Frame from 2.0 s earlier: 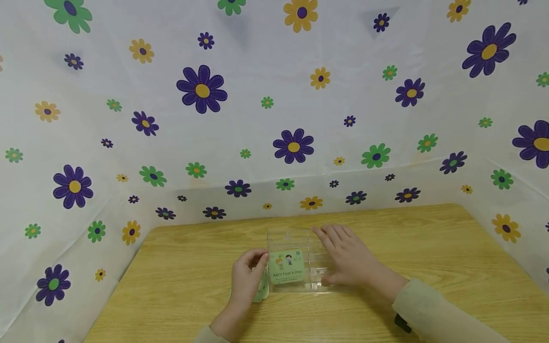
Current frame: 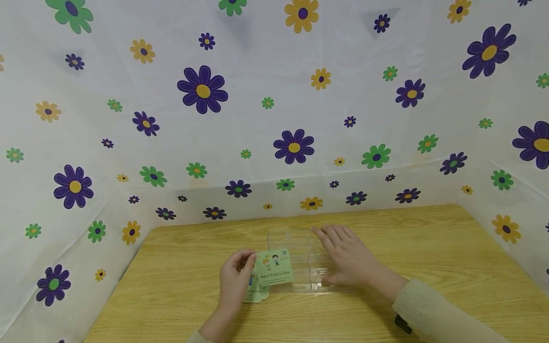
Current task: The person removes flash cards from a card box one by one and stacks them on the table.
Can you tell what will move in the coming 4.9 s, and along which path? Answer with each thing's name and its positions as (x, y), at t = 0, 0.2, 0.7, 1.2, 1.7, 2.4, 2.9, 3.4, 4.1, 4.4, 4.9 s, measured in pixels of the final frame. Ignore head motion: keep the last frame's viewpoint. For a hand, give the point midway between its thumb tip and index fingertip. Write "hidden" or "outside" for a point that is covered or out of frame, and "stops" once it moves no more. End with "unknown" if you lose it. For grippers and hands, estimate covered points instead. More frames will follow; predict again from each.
green April Fool's Day flash card: (274, 268) (272, 268) (266, 268) (261, 267) (256, 270) (249, 274) (248, 276) (248, 279) stops
left hand: (249, 248) (247, 249) (242, 249) (236, 248) (232, 250) (225, 254) (225, 256) (227, 258) stops

